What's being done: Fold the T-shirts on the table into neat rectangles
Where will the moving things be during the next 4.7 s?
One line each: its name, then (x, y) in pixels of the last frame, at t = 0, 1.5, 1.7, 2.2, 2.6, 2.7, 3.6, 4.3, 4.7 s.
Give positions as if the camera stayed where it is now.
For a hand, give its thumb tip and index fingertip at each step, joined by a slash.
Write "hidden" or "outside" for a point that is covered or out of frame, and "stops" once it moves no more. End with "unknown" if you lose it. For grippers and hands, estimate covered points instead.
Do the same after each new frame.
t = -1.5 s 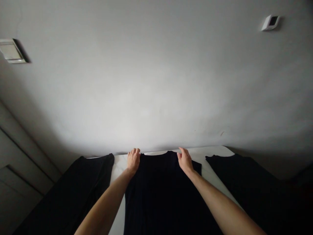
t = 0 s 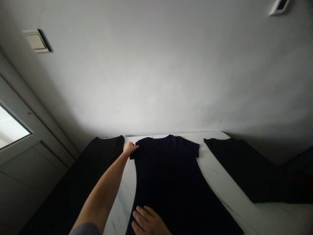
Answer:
navy short-sleeved T-shirt: (170, 184) (164, 178) (164, 178) (164, 178) (164, 178) (164, 178) (164, 177) (163, 175) (163, 174)
left hand: (136, 145)/(135, 147) (158, 152)/(158, 146) (156, 145)/(156, 142) (157, 146)/(154, 140) (159, 146)/(157, 140) (159, 146)/(157, 140) (181, 142)/(178, 137) (183, 152)/(182, 145) (176, 139)/(175, 140)
right hand: (133, 229)/(131, 224) (169, 155)/(169, 146) (166, 145)/(165, 141) (167, 145)/(169, 139) (167, 144)/(168, 138) (170, 142)/(169, 137) (199, 142)/(199, 143) (181, 136)/(182, 136) (181, 136)/(182, 137)

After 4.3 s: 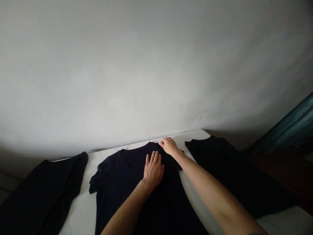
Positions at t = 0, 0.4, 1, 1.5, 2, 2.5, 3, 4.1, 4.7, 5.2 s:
navy short-sleeved T-shirt: (143, 195) (142, 194) (143, 191) (142, 191) (144, 193) (142, 192) (142, 194) (152, 194) (152, 192) (153, 195)
left hand: (163, 165)/(161, 155) (154, 149)/(153, 149) (152, 141)/(151, 142) (158, 145)/(161, 141) (166, 151)/(162, 143) (166, 150)/(162, 143) (166, 151)/(162, 142) (168, 153)/(162, 144) (101, 181)/(95, 177) (90, 177)/(96, 175)
right hand: (161, 142)/(162, 143) (161, 143)/(162, 143) (162, 141)/(162, 142) (161, 141)/(162, 141) (170, 140)/(169, 139) (177, 144)/(178, 145) (174, 146)/(176, 143) (173, 165)/(173, 154) (167, 161)/(169, 149) (96, 197)/(96, 179)

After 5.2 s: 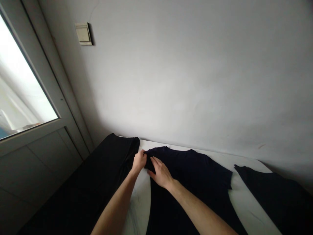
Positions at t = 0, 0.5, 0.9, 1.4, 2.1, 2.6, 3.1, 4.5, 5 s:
navy short-sleeved T-shirt: (188, 198) (189, 199) (189, 197) (188, 191) (189, 191) (188, 192) (187, 191) (191, 209) (197, 217)
left hand: (144, 155)/(147, 156) (142, 152)/(142, 152) (141, 156)/(143, 151) (144, 155)/(142, 158) (146, 154)/(144, 146) (142, 155)/(142, 153) (143, 153)/(142, 149) (150, 226)/(145, 211) outside
right hand: (149, 171)/(149, 158) (146, 175)/(146, 163) (156, 150)/(153, 147) (153, 149)/(152, 150) (153, 148)/(153, 149) (154, 147)/(154, 147) (153, 148)/(153, 146) outside outside

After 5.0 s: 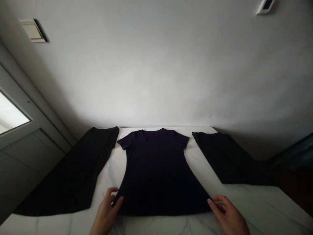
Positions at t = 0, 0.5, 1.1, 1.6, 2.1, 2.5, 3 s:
left hand: (122, 194)/(120, 192) (118, 183)/(118, 174) (150, 139)/(150, 134) (131, 171)/(131, 162) (119, 203)/(121, 203) (119, 200)/(122, 188) (134, 218)/(146, 196)
right hand: (208, 198)/(210, 201) (201, 176)/(200, 175) (158, 141)/(158, 136) (158, 141)/(158, 136) (116, 148)/(121, 143) (129, 137)/(129, 137) (152, 139)/(153, 139)

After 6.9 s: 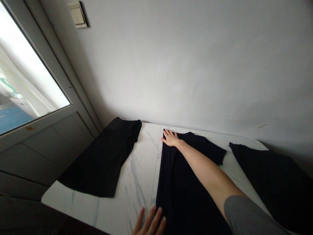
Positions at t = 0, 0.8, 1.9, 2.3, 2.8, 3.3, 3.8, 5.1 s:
navy short-sleeved T-shirt: (190, 180) (190, 180) (186, 177) (181, 177) (181, 177) (188, 182) (187, 179) (187, 179)
left hand: (165, 234)/(165, 219) outside/(164, 223) (213, 143)/(212, 143) (187, 137)/(184, 136) (183, 140)/(179, 135) unknown
right hand: (161, 137)/(163, 130) (167, 197)/(165, 173) (244, 229)/(237, 225) outside/(207, 217) (215, 231)/(203, 223) outside/(204, 229) (220, 226)/outside (198, 210)/(195, 187)

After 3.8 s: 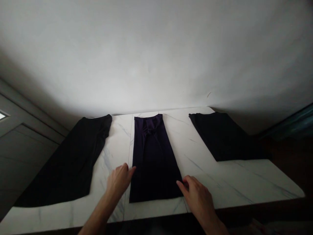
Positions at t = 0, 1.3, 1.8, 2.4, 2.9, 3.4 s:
navy short-sleeved T-shirt: (152, 153) (152, 153) (152, 149) (151, 144) (151, 145) (151, 147)
left hand: (133, 166)/(128, 172) (143, 178)/(145, 163) (156, 120)/(155, 120) (156, 117)/(156, 117) (151, 125)/(152, 120) (150, 126)/(151, 125)
right hand: (180, 179)/(184, 185) (164, 175)/(161, 159) (165, 119)/(161, 116) (159, 118)/(158, 118) stops

